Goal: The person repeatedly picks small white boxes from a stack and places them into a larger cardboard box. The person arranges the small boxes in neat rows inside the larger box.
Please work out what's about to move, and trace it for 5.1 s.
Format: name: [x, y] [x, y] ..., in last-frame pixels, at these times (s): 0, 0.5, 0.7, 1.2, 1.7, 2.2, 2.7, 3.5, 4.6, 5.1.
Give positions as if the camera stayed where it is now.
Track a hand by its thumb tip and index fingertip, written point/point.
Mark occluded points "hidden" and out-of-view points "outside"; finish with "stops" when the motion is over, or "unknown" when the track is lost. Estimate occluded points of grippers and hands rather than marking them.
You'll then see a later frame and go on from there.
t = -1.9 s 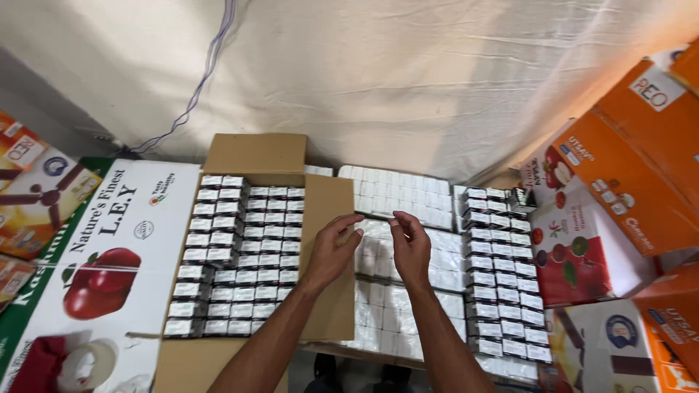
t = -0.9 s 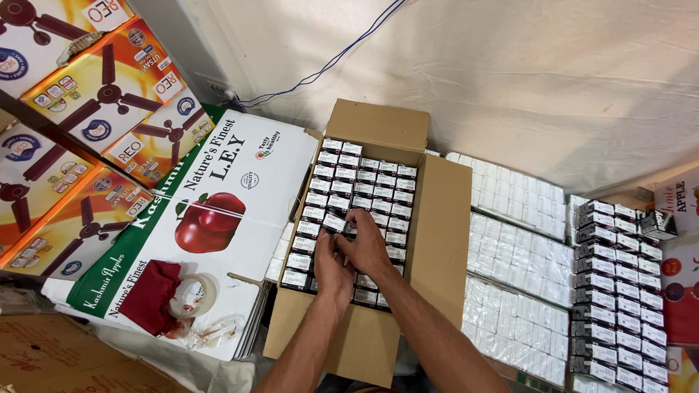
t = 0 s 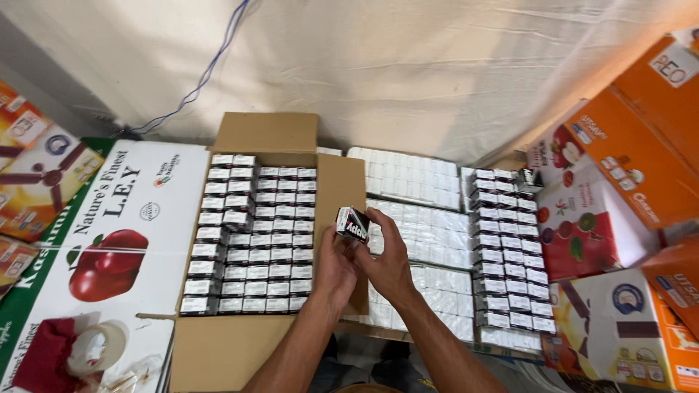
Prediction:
small black and white box: [352, 225] [482, 226] [521, 219] [539, 198] stops
left hand: [335, 223]/[345, 229] [466, 217]/[463, 218] [508, 204]/[504, 214] [536, 182]/[529, 197] [535, 184]/[528, 195] [546, 175]/[530, 171] [544, 177]/[531, 177] [533, 157]/[530, 153] [287, 242]/[294, 234] [227, 246]/[229, 237]
right hand: [358, 246]/[368, 210] [479, 235]/[497, 221] [506, 229]/[527, 221] [531, 215]/[547, 203] [531, 221]/[543, 210] [536, 218]/[549, 207] [536, 219]/[549, 208] [531, 222]/[538, 212] [322, 222]/[318, 210] [251, 232]/[253, 212]

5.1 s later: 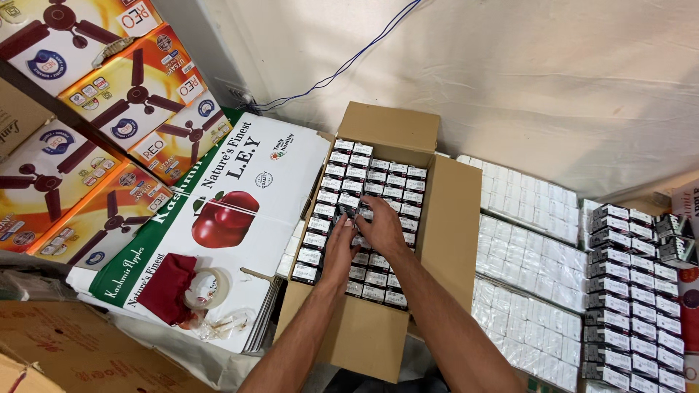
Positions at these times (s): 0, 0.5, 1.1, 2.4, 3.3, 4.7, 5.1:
small black and white box: [348, 203] [358, 212] [403, 219] [686, 284] stops
small black and white box: [352, 186] [352, 186] [352, 186] [352, 186] [352, 186] [352, 186] [354, 202]
left hand: [349, 222]/[344, 214] [344, 220]/[344, 219] [394, 215]/[395, 214] [688, 263]/[666, 273] [671, 291]/[666, 282] [339, 201]/[344, 200] [339, 189]/[350, 193]
right hand: [359, 214]/[363, 196] [353, 229]/[364, 205] [397, 231]/[412, 204] [663, 306]/[683, 300] [667, 305]/[676, 297] [369, 212]/[374, 189] [354, 213]/[358, 195]

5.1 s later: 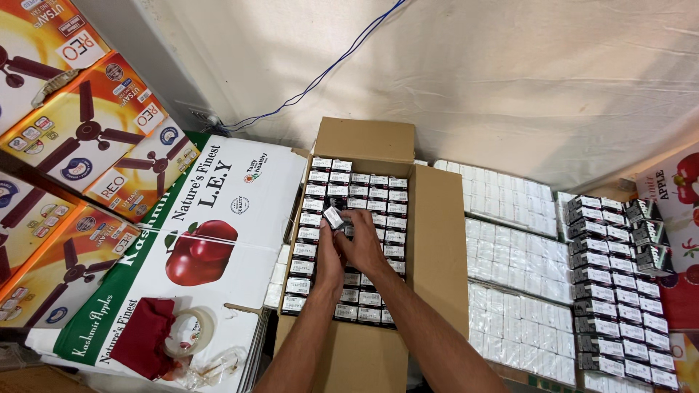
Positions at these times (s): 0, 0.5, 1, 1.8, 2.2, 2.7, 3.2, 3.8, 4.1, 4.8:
small black and white box: [337, 221] [350, 223] [470, 248] [633, 303] [655, 292] [658, 294] [657, 282] stops
left hand: [321, 213]/[333, 213] [346, 224]/[336, 212] [484, 259]/[465, 237] [663, 286]/[636, 285] [679, 276]/[645, 284] [679, 273]/[655, 284] [631, 292]/[629, 282] [393, 239]/[400, 234] [340, 218]/[341, 212] [327, 202]/[344, 204]
right hand: [339, 232]/[341, 213] [349, 234]/[358, 209] [476, 270]/[493, 239] [642, 318]/[660, 306] [659, 320]/[677, 310] [654, 323]/[666, 309] [615, 303]/[619, 288] [442, 250]/[439, 234] [364, 224]/[361, 203] [342, 208]/[347, 198]

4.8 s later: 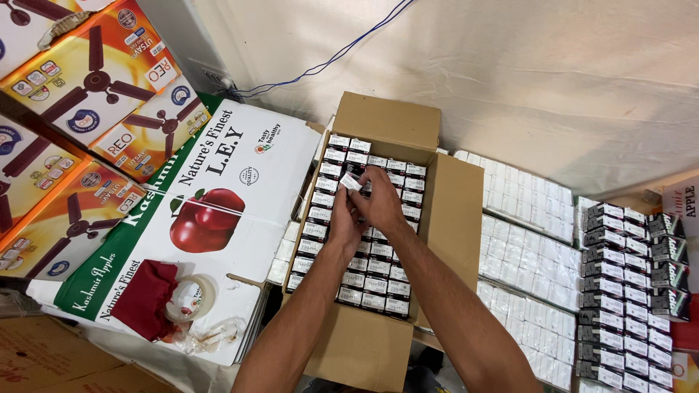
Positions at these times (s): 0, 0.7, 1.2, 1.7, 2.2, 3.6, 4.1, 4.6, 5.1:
small black and white box: [354, 182] [385, 207] [481, 233] [597, 304] [665, 340] [668, 328] stops
small black and white box: [357, 158] [357, 158] [357, 158] [357, 158] [357, 158] [357, 158] [357, 158] [356, 159] [365, 186]
left hand: [340, 185]/[357, 189] [362, 201]/[378, 194] [484, 237]/[476, 219] [603, 300]/[593, 286] [683, 326]/[657, 323] [496, 260]/[505, 260] [360, 235]/[365, 230] [345, 209]/[340, 176] [363, 203]/[362, 170]
right hand: [355, 192]/[361, 182] [374, 206]/[397, 189] [521, 225]/[485, 237] [630, 318]/[616, 314] [693, 367]/[688, 373] [544, 296]/[538, 289] [411, 225]/[406, 214] [361, 173]/[368, 154] [370, 169]/[369, 176]

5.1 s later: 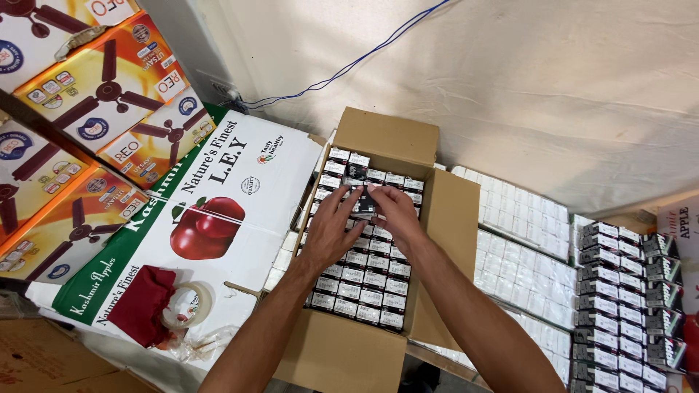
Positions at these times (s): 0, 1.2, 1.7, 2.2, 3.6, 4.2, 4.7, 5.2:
small black and white box: [364, 203] [636, 372] outside [674, 390] stops
small black and white box: [358, 162] [358, 162] [358, 162] [358, 162] [358, 162] [365, 177] [380, 189] [460, 230]
left hand: [362, 220]/[361, 187] outside/[655, 356] outside/[691, 390] outside [373, 239]/[370, 220] [361, 177]/[352, 179] [381, 192]/[372, 185] [459, 228]/[453, 218]
right hand: [369, 186]/[368, 193] outside/[668, 392] outside outside [389, 220]/[389, 206] [368, 190]/[369, 169] [378, 199]/[390, 163] [461, 252]/[473, 222]

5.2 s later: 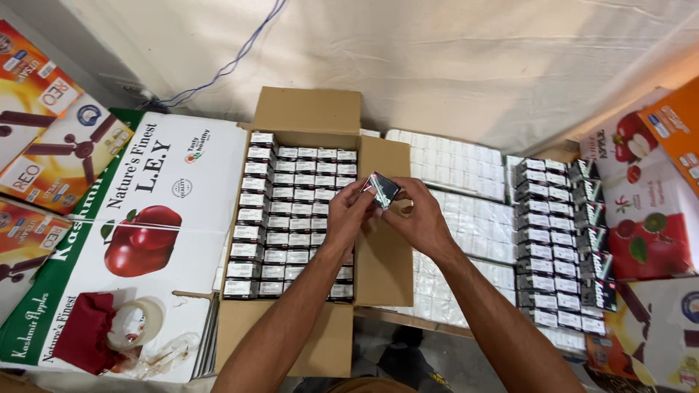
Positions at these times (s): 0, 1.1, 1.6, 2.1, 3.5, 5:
small black and white box: [381, 190] [592, 332] [613, 329] stops
small black and white box: [238, 288] [238, 288] [238, 288] [238, 288] [239, 292] [384, 249]
left hand: [376, 189]/[373, 180] [591, 336]/[584, 313] [612, 345]/[593, 319] [599, 341]/[593, 322] [231, 292]/[232, 283] [378, 263]/[380, 230]
right hand: [382, 212]/[390, 180] [577, 350]/[604, 338] [585, 358]/[618, 348] [588, 362]/[609, 354] [266, 298]/[265, 293] [394, 270]/[406, 249]

